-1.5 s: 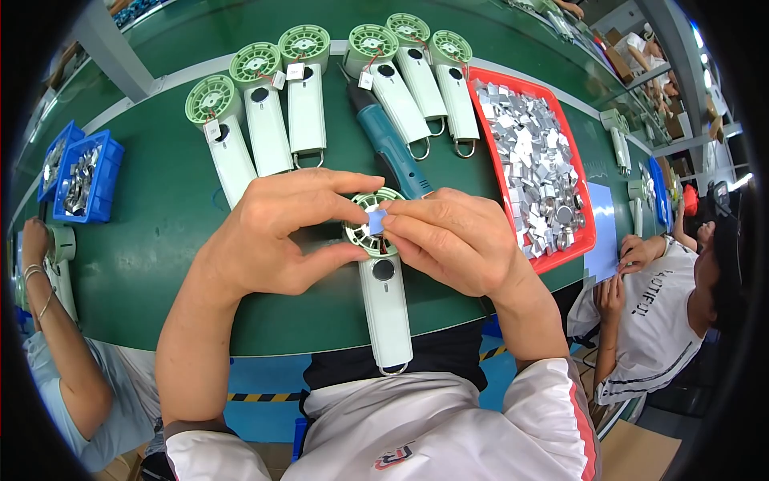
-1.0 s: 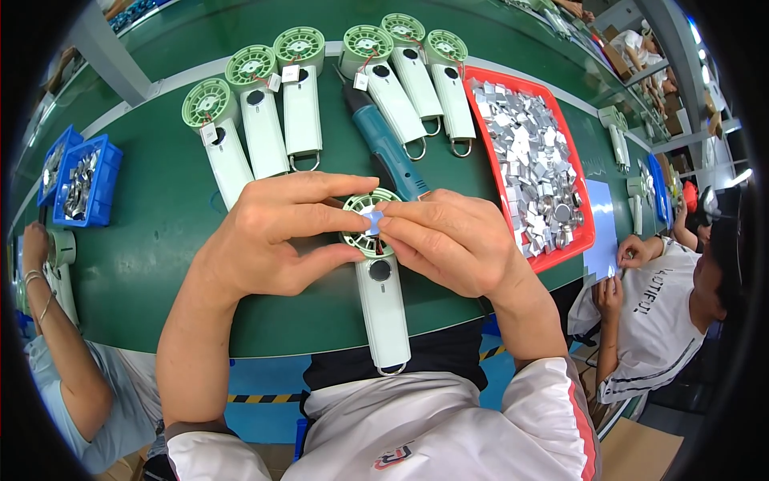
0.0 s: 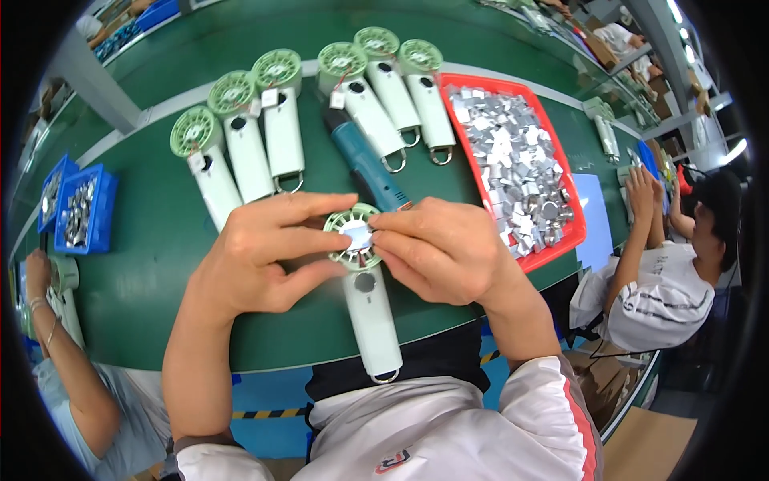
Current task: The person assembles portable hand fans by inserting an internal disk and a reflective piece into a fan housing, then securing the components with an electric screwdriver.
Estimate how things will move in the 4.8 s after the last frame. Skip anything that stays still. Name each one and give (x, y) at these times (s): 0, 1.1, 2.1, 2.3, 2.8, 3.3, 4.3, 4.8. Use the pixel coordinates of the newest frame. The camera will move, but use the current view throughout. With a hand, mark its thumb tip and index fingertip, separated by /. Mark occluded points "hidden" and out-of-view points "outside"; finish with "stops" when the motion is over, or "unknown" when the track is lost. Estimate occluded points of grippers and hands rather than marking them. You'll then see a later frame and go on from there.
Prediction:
mint green handheld fan: (367, 293) (362, 294) (363, 295) (363, 296) (363, 296) (365, 293) (349, 293) (357, 293)
small blue square pad: (358, 237) (353, 236) (350, 239) (352, 239) (349, 238) (348, 236) (334, 242) (345, 236)
left hand: (330, 267)/(341, 241) (329, 266)/(338, 236) (331, 269)/(332, 242) (332, 267)/(334, 246) (330, 269)/(340, 242) (328, 267)/(338, 240) (316, 270)/(325, 239) (324, 267)/(336, 237)
right hand: (386, 243)/(382, 231) (388, 238)/(379, 226) (364, 248)/(354, 231) (366, 247)/(356, 229) (365, 247)/(358, 232) (365, 243)/(358, 232) (345, 249)/(340, 236) (402, 215)/(382, 199)

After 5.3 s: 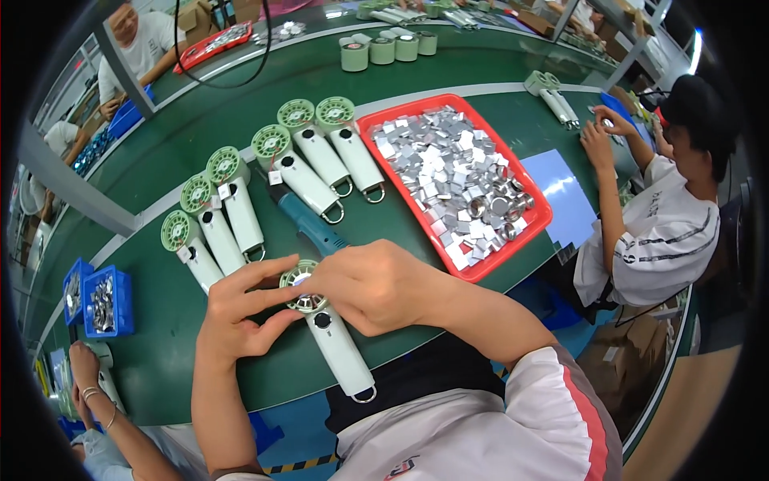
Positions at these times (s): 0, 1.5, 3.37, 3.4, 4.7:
mint green handheld fan: (327, 329) (369, 357) (331, 330) stops
left hand: (297, 315)/(298, 288) (323, 291)/(325, 261) (316, 318)/(288, 249) (316, 318)/(288, 250) (312, 314)/(292, 277)
right hand: (334, 292)/(303, 287) (123, 292)/(124, 289) (334, 292)/(305, 269) stops

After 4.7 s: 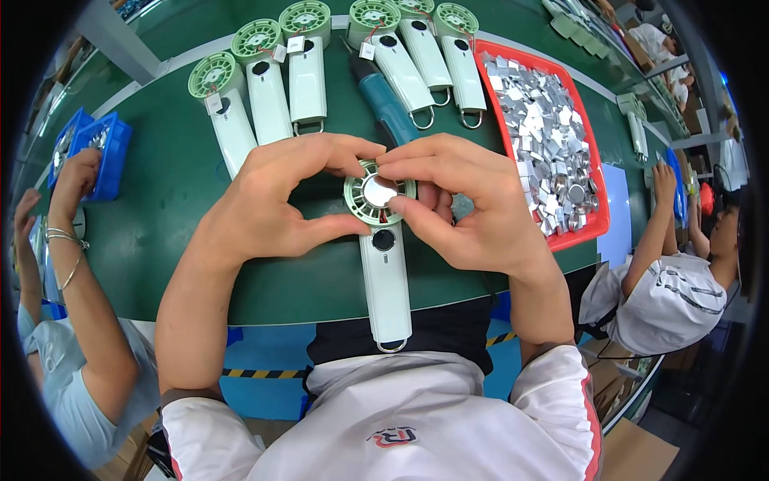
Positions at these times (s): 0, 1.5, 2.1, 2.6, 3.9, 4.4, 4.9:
left hand: (361, 226)/(360, 171) (347, 207)/(361, 175) (348, 205)/(360, 169) (354, 203)/(362, 171) (370, 246)/(382, 198) (359, 245)/(365, 206) (355, 240)/(360, 198)
right hand: (402, 200)/(386, 172) (412, 179)/(387, 160) (385, 197)/(378, 182) (387, 195)/(376, 181) (401, 213)/(382, 190) (387, 215)/(385, 149) (375, 225)/(365, 166)

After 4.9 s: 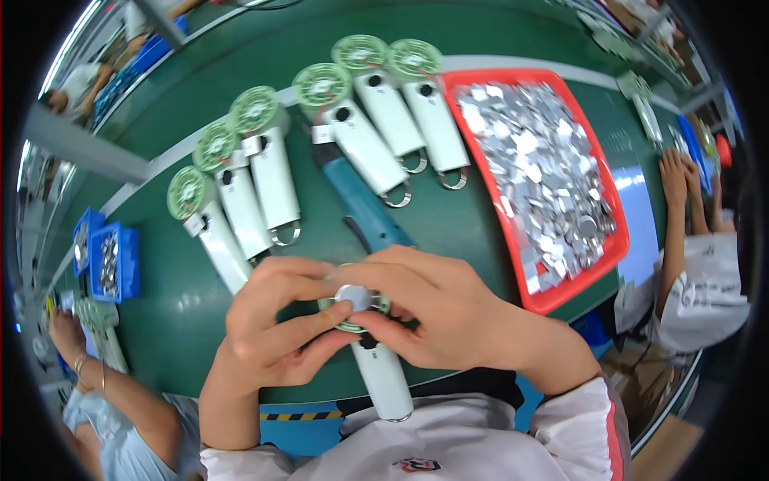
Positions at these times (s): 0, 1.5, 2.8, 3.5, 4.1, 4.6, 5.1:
mint green handheld fan: (373, 349) (376, 347) (372, 350) (374, 341) (371, 340) (391, 347) (369, 339)
round shiny metal cap: (352, 298) (366, 301) (351, 296) (358, 291) (362, 284) (382, 287) (357, 284)
left hand: (349, 331)/(343, 300) (358, 344)/(351, 312) (348, 330)/(345, 289) (347, 326)/(356, 291) (350, 326)/(359, 288) (377, 324)/(379, 292) (347, 324)/(357, 290)
right hand: (362, 320)/(334, 279) (376, 319)/(354, 274) (383, 301)/(342, 271) (418, 297)/(346, 289) (408, 309)/(375, 308) (422, 313)/(394, 314) (401, 312)/(368, 310)

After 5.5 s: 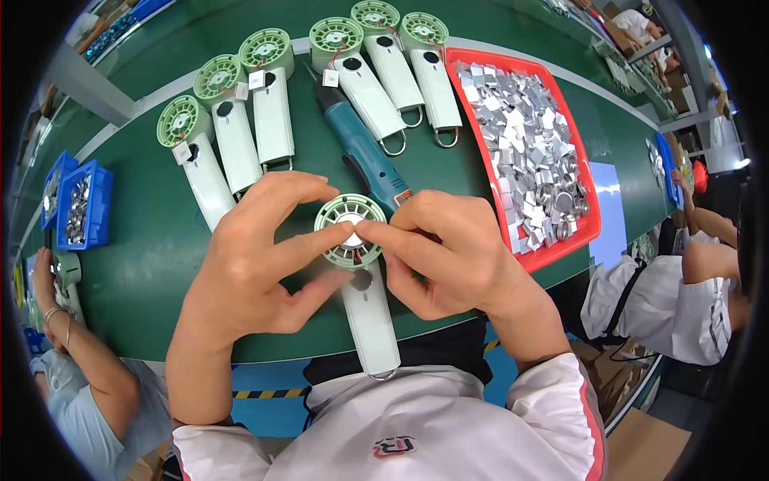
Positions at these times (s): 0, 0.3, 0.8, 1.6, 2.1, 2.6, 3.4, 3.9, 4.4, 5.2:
mint green handheld fan: (363, 287) (361, 283) (364, 290) (365, 285) (370, 275) (500, 121) outside outside outside outside
round shiny metal cap: (352, 230) (355, 224) (355, 237) (346, 248) (352, 235) (510, 47) outside outside outside outside
mint green handheld fan: (198, 162) (198, 162) (198, 162) (198, 162) (198, 162) (198, 162) (198, 162) (198, 162) (198, 162) (176, 178)
left hand: (327, 276)/(355, 227) (324, 274)/(351, 224) (333, 266)/(357, 221) (339, 263)/(356, 214) (332, 254)/(329, 160) (328, 248)/(314, 175) (372, 305)/(360, 238) (378, 278)/(348, 237) (213, 140)/(178, 159) (201, 155)/(185, 169)
right hand: (398, 242)/(365, 224) (396, 249)/(359, 221) (392, 246)/(359, 223) (344, 312)/(388, 297) (362, 309)/(404, 299) (474, 159)/(514, 164) outside outside (357, 123)/(367, 79) (323, 222)/(331, 236)

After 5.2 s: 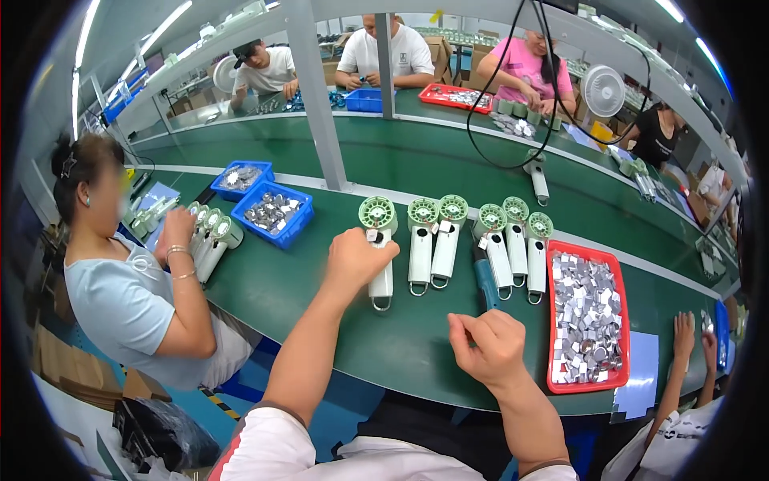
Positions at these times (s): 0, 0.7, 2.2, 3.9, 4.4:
mint green handheld fan: (380, 253) (451, 347) (453, 340) stops
left hand: (391, 249)/(369, 250) (463, 350)/(436, 339) (229, 183)/(228, 181) (450, 275)/(462, 280) (448, 279)/(464, 281)
right hand: (456, 317)/(459, 324) (482, 290)/(486, 302) (475, 310)/(478, 318) (487, 299)/(489, 272) (480, 307)/(480, 279)

